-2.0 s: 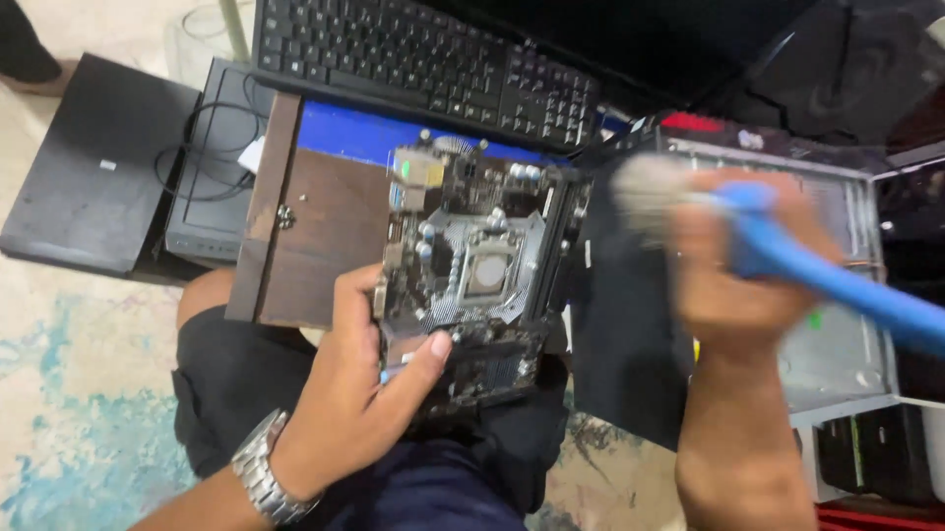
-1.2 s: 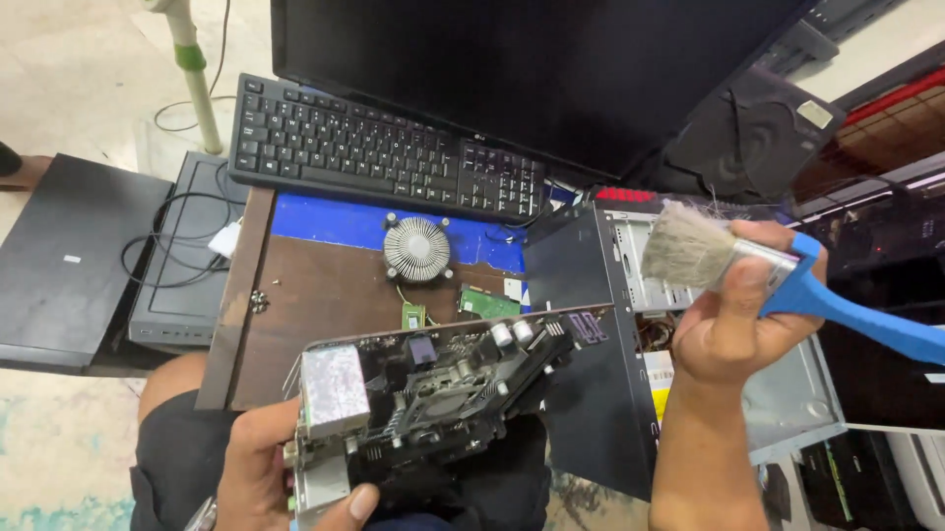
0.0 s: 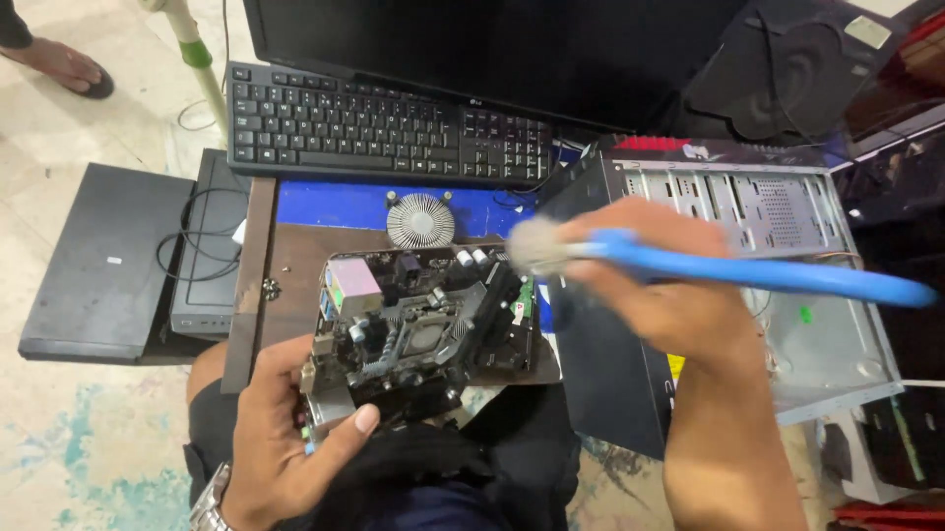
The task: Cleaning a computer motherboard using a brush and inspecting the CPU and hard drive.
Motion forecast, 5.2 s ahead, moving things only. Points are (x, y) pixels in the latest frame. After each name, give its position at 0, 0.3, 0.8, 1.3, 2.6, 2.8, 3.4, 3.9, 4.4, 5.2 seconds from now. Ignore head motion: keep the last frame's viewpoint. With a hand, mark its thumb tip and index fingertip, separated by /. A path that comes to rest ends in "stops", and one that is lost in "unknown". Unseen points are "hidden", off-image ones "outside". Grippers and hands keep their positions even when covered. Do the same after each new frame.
black computer motherboard: (418, 339) (423, 332) (439, 355) (437, 371) (450, 359) (421, 353) (385, 304) (369, 268) (419, 273) (478, 270)
blue-handled paintbrush: (650, 260) (646, 253) (702, 262) (702, 256) (599, 339) (653, 258) (559, 283) (577, 288) (561, 343) (549, 379)
left hand: (369, 409)/(336, 347) (369, 406)/(338, 344) (378, 419)/(356, 357) (378, 446)/(357, 389) (413, 416)/(386, 355) (385, 414)/(349, 358) (349, 386)/(294, 337) (326, 364)/(268, 317) (406, 365)/(343, 286) (459, 384)/(413, 290)
right hand: (579, 258)/(579, 232) (600, 243)/(597, 240) (715, 254)/(697, 230) (726, 246)/(708, 223) (562, 297)/(535, 282) (580, 241)/(592, 229) (499, 280)/(516, 279) (504, 289)/(495, 278) (478, 353)/(476, 322) (486, 378)/(475, 352)

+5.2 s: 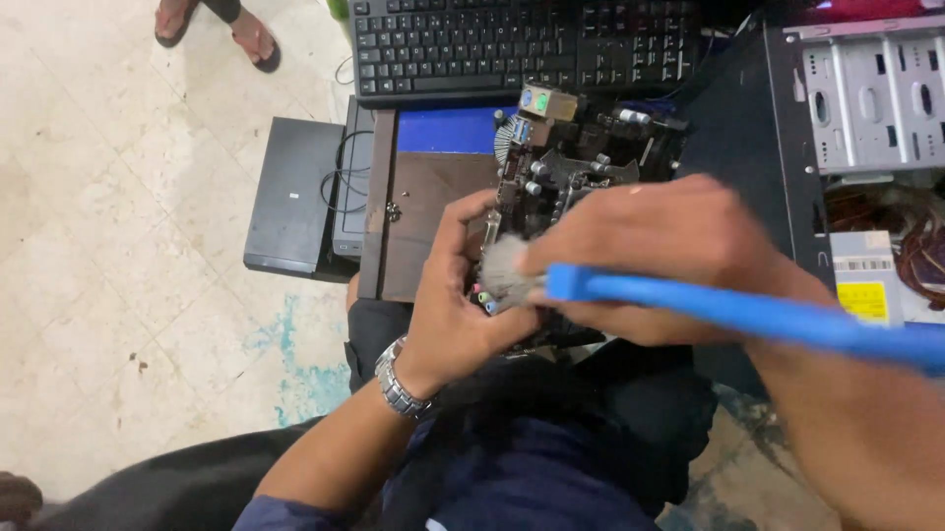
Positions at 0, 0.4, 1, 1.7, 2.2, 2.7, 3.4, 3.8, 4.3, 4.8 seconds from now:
black computer motherboard: (569, 180) (556, 168) (543, 236) (490, 201) (411, 164) (394, 163) (375, 158) (364, 163) (422, 176) (435, 196)
blue-handled paintbrush: (628, 291) (602, 270) (837, 131) (709, 148) (815, 101) (677, 152) (631, 219) (658, 253) (618, 302) (642, 266)
left hand: (542, 301)/(499, 203) (539, 299)/(497, 212) (506, 292)/(465, 212) (464, 286)/(394, 212) (399, 274)/(304, 212) (373, 271)/(298, 209) (371, 261)/(275, 214) (384, 265)/(267, 225) (400, 251)/(324, 205) (403, 256)/(340, 209)
right hand: (552, 284)/(544, 257) (543, 226)/(536, 210) (710, 101)/(743, 74) (637, 151)/(647, 151) (665, 99)/(686, 85) (594, 191)/(599, 180) (581, 243)/(617, 254) (579, 242)/(573, 230) (566, 313)/(547, 311) (620, 277)/(573, 269)

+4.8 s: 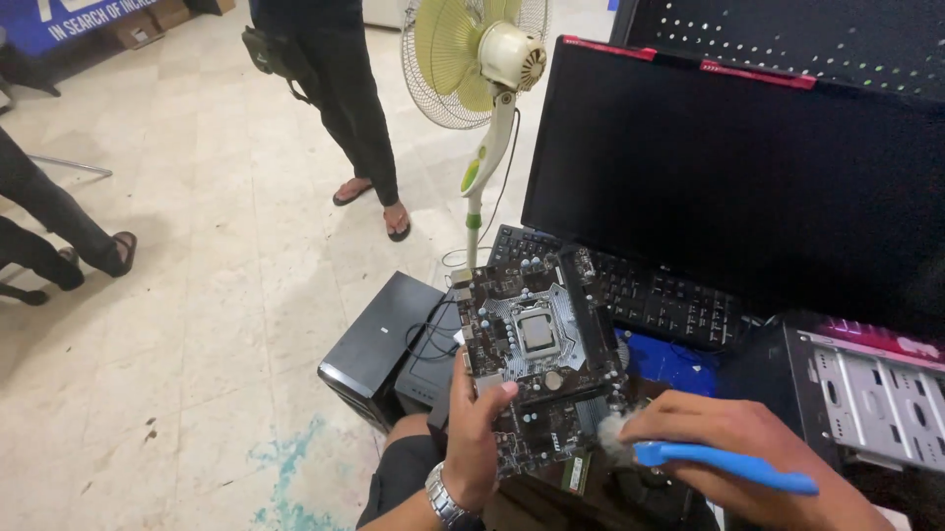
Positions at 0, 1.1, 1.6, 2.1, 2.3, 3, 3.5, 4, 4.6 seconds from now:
black computer motherboard: (539, 354) (568, 405) (528, 405) (538, 400) (545, 395) (553, 400) (542, 396) (524, 439) (548, 427)
blue-handled paintbrush: (687, 454) (600, 494) (761, 511) (928, 528) (702, 501) (712, 513) (748, 467) (823, 446) (849, 486)
left hand: (510, 384)/(463, 342) (531, 440)/(542, 406) (497, 430)/(488, 426) (508, 427)/(511, 406) (513, 423)/(515, 411) (522, 455)/(520, 421) (518, 469)/(499, 465) (472, 487)/(480, 494) (509, 493)/(478, 502)
right hand: (668, 459)/(631, 441) (600, 518)/(594, 488) unknown

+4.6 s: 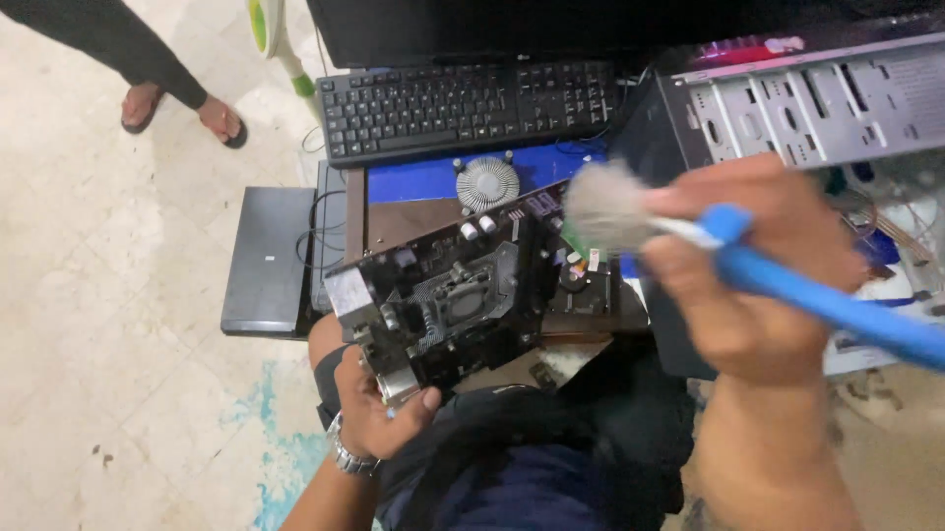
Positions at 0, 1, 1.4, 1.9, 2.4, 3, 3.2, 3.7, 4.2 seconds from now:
black computer motherboard: (450, 302) (433, 280) (420, 265) (426, 257) (404, 261) (393, 263) (408, 265) (497, 279) (525, 266)
blue-handled paintbrush: (746, 263) (624, 323) (583, 368) (464, 435) (476, 403) (479, 373) (503, 365) (611, 313) (729, 277)
left hand: (435, 386)/(410, 408) (425, 356)/(411, 341) (415, 316)/(383, 254) (398, 353)/(424, 360) (339, 433)/(399, 301) (376, 419)/(395, 297) (378, 425)/(412, 280) (418, 360)/(398, 266) (441, 336)/(412, 260)
right hand: (657, 234)/(662, 211) (566, 287)/(566, 277) (547, 355)/(566, 270) (423, 415)/(427, 307) (428, 393)/(439, 327) (423, 379)/(431, 308) (446, 366)/(449, 305) (531, 310)/(526, 273) (668, 274)/(639, 237)

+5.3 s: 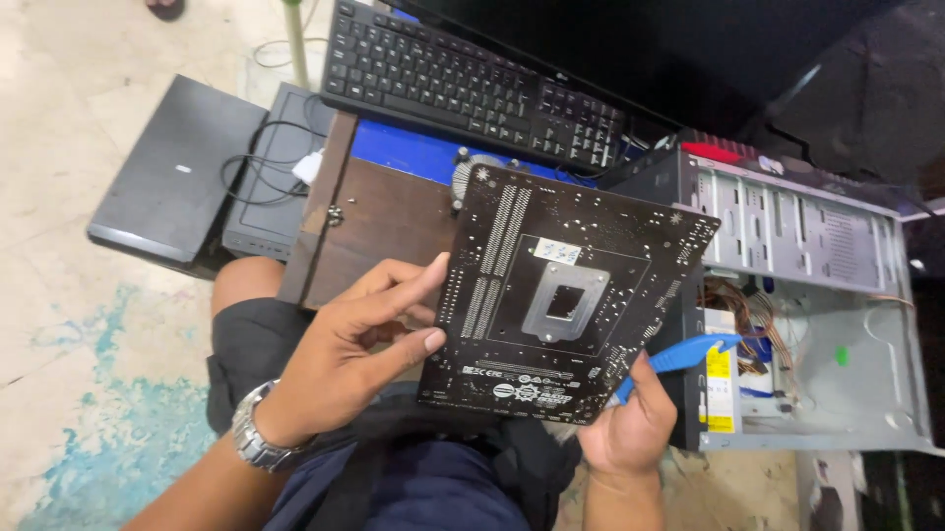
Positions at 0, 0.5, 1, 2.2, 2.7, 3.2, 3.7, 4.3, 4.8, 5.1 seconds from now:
black computer motherboard: (561, 302) (548, 300) (508, 296) (462, 302) (474, 308) (455, 309) (486, 325) (398, 225) (388, 229) (377, 214)
blue-handled paintbrush: (667, 360) (649, 373) (631, 386) (728, 325) (732, 283) (653, 300) (768, 353) (668, 402) (550, 431) (598, 395)
left hand: (437, 339)/(445, 261) (439, 339)/(435, 243) (459, 351)/(418, 224) (409, 372)/(396, 363) (413, 374)/(414, 360) (409, 371)/(412, 350) (430, 379)/(440, 345) (398, 342)/(375, 259) (409, 353)/(403, 312) (390, 341)/(364, 273)

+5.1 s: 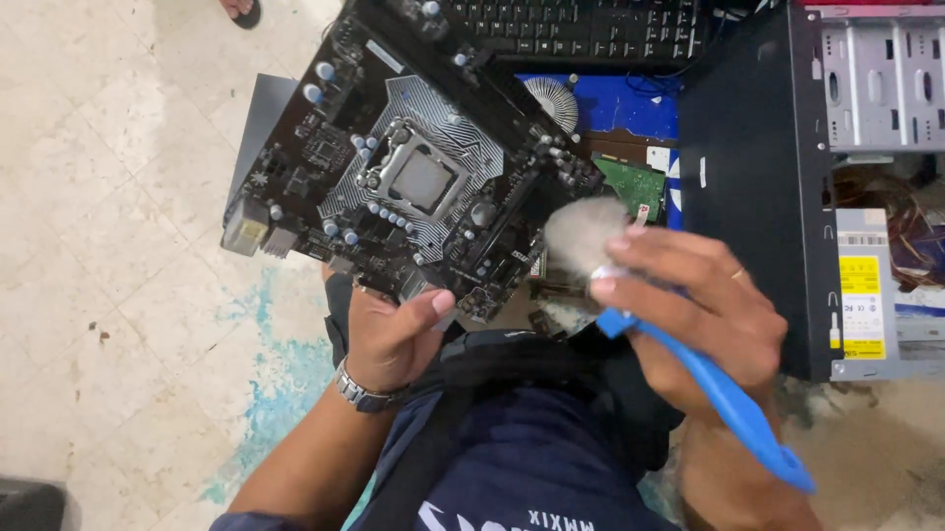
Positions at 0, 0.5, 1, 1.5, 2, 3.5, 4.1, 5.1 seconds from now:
black computer motherboard: (413, 170) (393, 164) (380, 166) (400, 181) (450, 195) (438, 232) (448, 259) (445, 223)
blue-handled paintbrush: (664, 336) (571, 367) (565, 391) (598, 358) (709, 393) (774, 290) (737, 305) (837, 280)
left hand: (447, 296)/(412, 232) (441, 291)/(406, 234) (438, 288)/(420, 258) (452, 313)/(418, 252) (453, 326)/(431, 264) (409, 341)/(401, 269) (420, 367)/(420, 289) (433, 344)/(413, 269)
right hand: (611, 291)/(584, 294) (525, 345)/(514, 323) (513, 352)/(480, 345) (561, 327)/(529, 315) (644, 368)/(625, 341) (693, 263)/(676, 262) (673, 280)/(665, 268) (741, 256)/(750, 230)

